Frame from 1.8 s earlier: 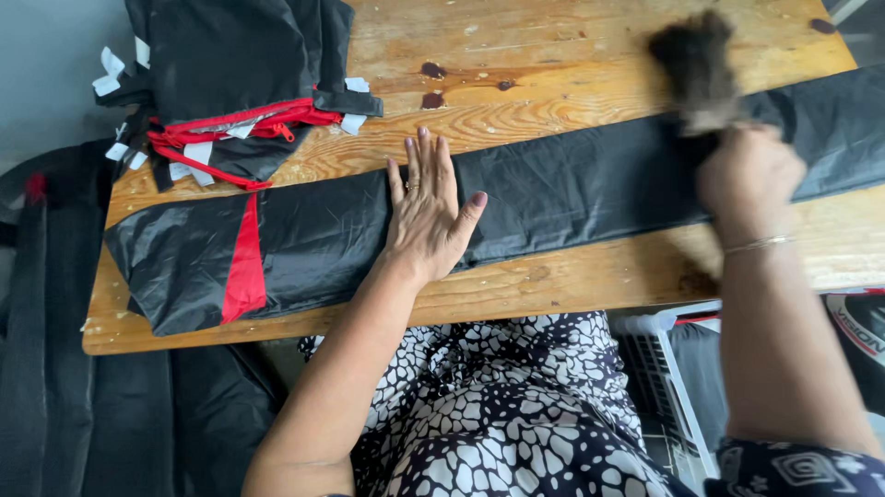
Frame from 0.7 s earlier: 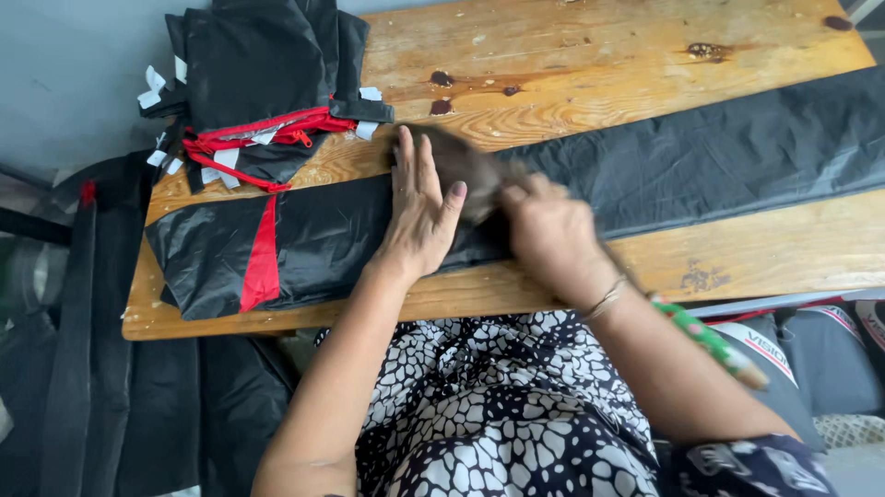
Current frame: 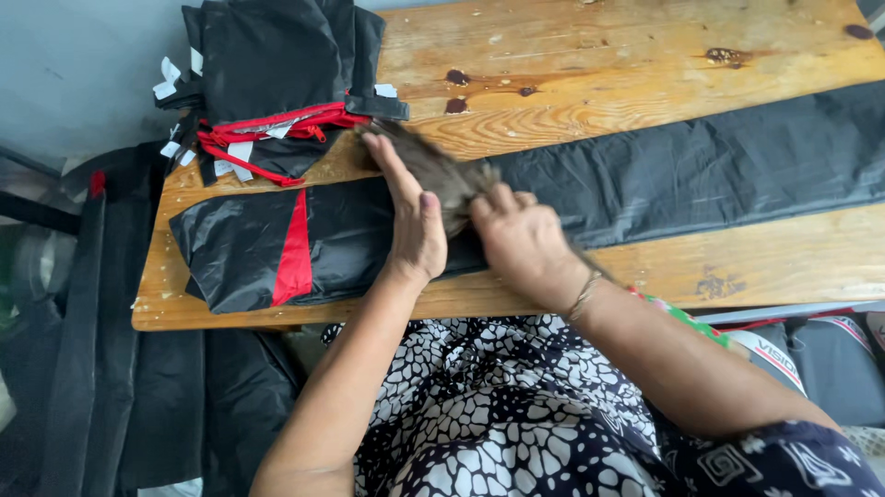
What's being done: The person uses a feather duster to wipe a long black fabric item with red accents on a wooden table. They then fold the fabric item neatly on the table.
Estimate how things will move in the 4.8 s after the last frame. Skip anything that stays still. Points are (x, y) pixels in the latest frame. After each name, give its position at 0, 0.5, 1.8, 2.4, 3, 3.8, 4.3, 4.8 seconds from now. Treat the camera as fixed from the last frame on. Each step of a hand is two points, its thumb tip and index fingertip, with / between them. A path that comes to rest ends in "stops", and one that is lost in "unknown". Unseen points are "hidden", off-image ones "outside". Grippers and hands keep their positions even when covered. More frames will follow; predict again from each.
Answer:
feather duster with green handle: (470, 191) (599, 143) (696, 128) (694, 174) (754, 156) (722, 75) (483, 169) (707, 104)
long black fabric cover with red stripe: (553, 197) (532, 206) (555, 202) (557, 201) (563, 176) (544, 187) (542, 161) (522, 178)
left hand: (424, 196)/(384, 137) (444, 190)/(408, 134) (515, 270)/(484, 194) (456, 254)/(479, 219) (413, 203)/(438, 179) (447, 167)/(447, 137) (484, 200)/(463, 168) (487, 200)/(461, 156)
right hand: (490, 222)/(483, 210) (631, 163)/(639, 157) (720, 158)/(710, 150) (662, 235)/(722, 185) (770, 196)/(779, 187) (775, 97)/(781, 74) (531, 207)/(502, 163) (728, 140)/(718, 123)

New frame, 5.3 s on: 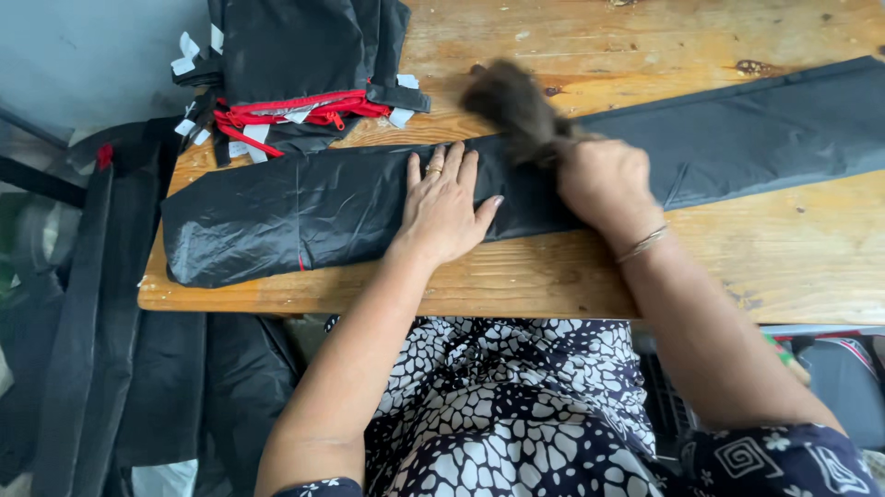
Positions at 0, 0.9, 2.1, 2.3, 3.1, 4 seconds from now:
feather duster with green handle: (546, 145) (625, 123) (528, 158) (514, 168) (478, 232) (624, 129)
long black fabric cover with red stripe: (532, 191) (530, 183) (548, 224) (552, 201) (575, 185) (578, 197)
left hand: (498, 200)/(471, 157) (442, 148)/(410, 119) (455, 152)/(423, 110) (456, 150)/(422, 110) (355, 136)/(386, 109) (467, 187)/(436, 147)
right hand: (574, 157)/(558, 154) (654, 136)/(647, 143) (552, 172)/(550, 179) (546, 190)/(540, 191) (514, 234)/(481, 230) (648, 145)/(633, 139)

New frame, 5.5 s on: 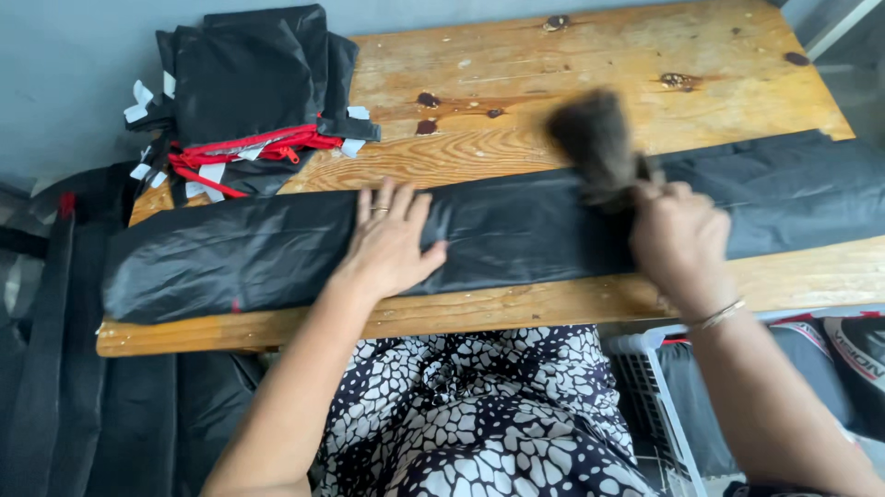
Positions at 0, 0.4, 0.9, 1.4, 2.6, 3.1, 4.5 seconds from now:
feather duster with green handle: (622, 191) (559, 211) (517, 219) (701, 166) (606, 180) (496, 240) (539, 206)
long black fabric cover with red stripe: (505, 232) (456, 245) (434, 251) (422, 249) (437, 248) stops
left hand: (445, 244)/(426, 194) (491, 232)/(460, 184) (476, 238)/(447, 191) (477, 229)/(446, 186) (471, 228)/(446, 189) (468, 233)/(442, 189) (474, 224)/(447, 187)
right hand: (653, 202)/(639, 200) (589, 225)/(575, 210) (542, 242)/(538, 229) (714, 191)/(713, 190) (633, 192)/(632, 199) (523, 264)/(510, 235) (565, 224)/(551, 217)

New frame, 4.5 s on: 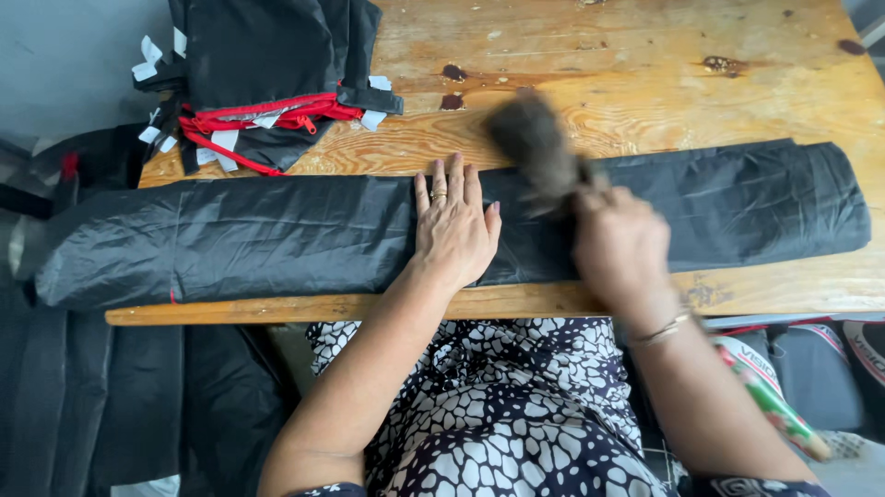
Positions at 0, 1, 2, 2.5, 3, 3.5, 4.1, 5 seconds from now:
feather duster with green handle: (567, 191) (555, 193) (708, 159) (525, 201) (613, 172) (690, 166) (609, 174) (725, 163)
left hand: (497, 206)/(471, 166) (495, 212)/(469, 169) (499, 208)/(472, 167) (496, 219)/(469, 174) (503, 209)/(470, 169) (518, 209)/(460, 155) (510, 216)/(466, 169) (596, 266)/(580, 219)
right hand: (593, 211)/(579, 203) (588, 211)/(568, 197) (726, 182)/(712, 174) (552, 219)/(535, 202) (642, 197)/(633, 192) (709, 185)/(695, 175) (632, 189)/(624, 185) (743, 192)/(732, 183)

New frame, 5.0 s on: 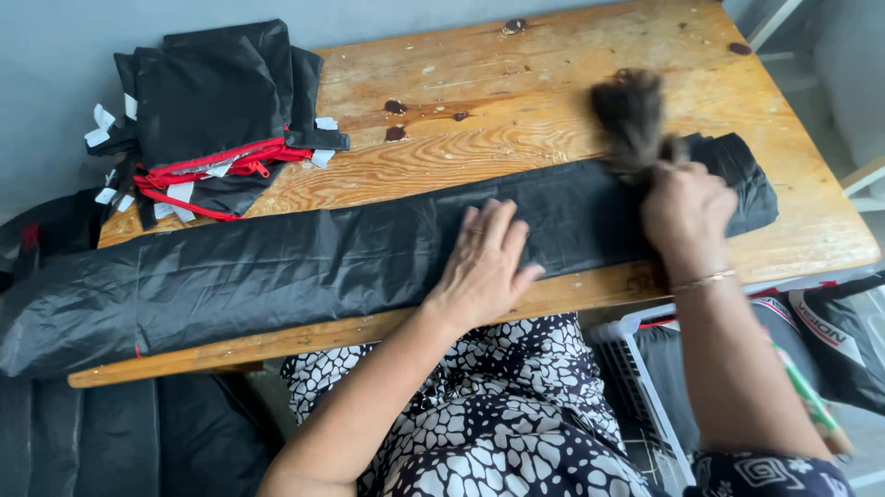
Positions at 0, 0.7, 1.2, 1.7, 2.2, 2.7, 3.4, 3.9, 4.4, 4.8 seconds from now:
feather duster with green handle: (647, 163) (634, 176) (598, 173) (527, 219) (517, 204) (459, 188) (512, 162) (355, 228) (364, 233) (344, 226)
long black fabric cover with red stripe: (401, 253) (392, 251) (458, 247) (501, 256) (519, 240) (524, 238) (524, 236) (518, 220) (534, 215) (522, 212)
left hand: (542, 268)/(523, 227) (552, 259)/(547, 220) (617, 225)/(615, 191) (504, 259)/(451, 210) (439, 216)/(392, 186) (380, 220)/(347, 194) (460, 246)/(436, 204) (478, 256)/(469, 253) stops
right hand: (666, 187)/(657, 181) (650, 192)/(644, 179) (618, 176)/(610, 143) (553, 229)/(533, 200) (539, 218)/(526, 192) (482, 201)/(468, 190) (535, 157)/(513, 140) (357, 219)/(340, 223) (374, 227)/(361, 233) (346, 221)/(333, 230)

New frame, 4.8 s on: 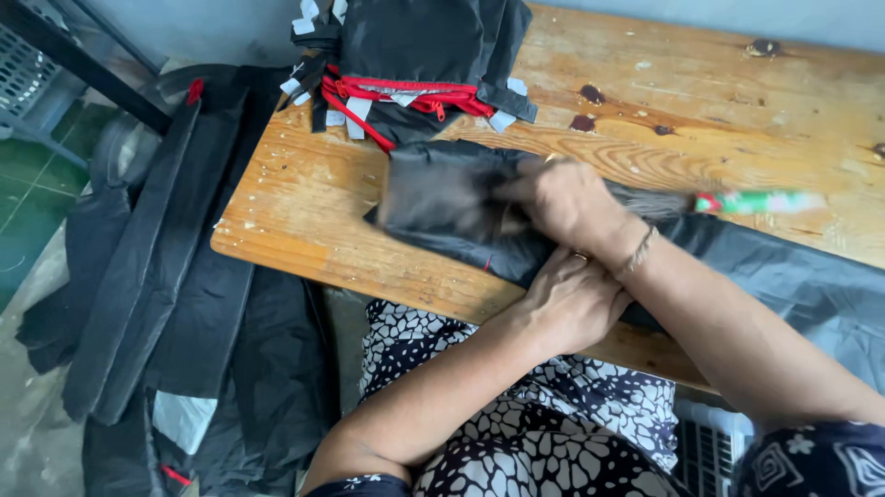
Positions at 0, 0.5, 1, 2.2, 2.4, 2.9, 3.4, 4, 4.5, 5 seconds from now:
feather duster with green handle: (509, 202) (489, 200) (496, 196) (502, 201) (524, 179) (515, 204) (702, 197) (715, 215) (587, 221) (799, 256)
long black fabric cover with red stripe: (712, 265) (712, 277) (709, 270) (717, 280) (725, 278) (730, 280) (713, 289) (705, 281) (737, 294) (720, 289)
left hand: (633, 292)/(626, 274) (654, 295)/(634, 271) (633, 294)/(614, 286) (630, 288)/(620, 270) (638, 291)/(630, 263) (624, 291)/(620, 270) (574, 172)/(586, 165) (601, 189)/(573, 149) (574, 151)/(544, 115) (615, 199)/(581, 159)
right hand: (514, 198)/(495, 201) (499, 203)/(488, 205) (508, 199)/(501, 204) (520, 197)/(491, 195) (544, 179)/(524, 177) (532, 208)/(503, 205) (723, 196)/(712, 172) (733, 246)/(724, 253) (593, 251)/(586, 236) (816, 275)/(820, 278)

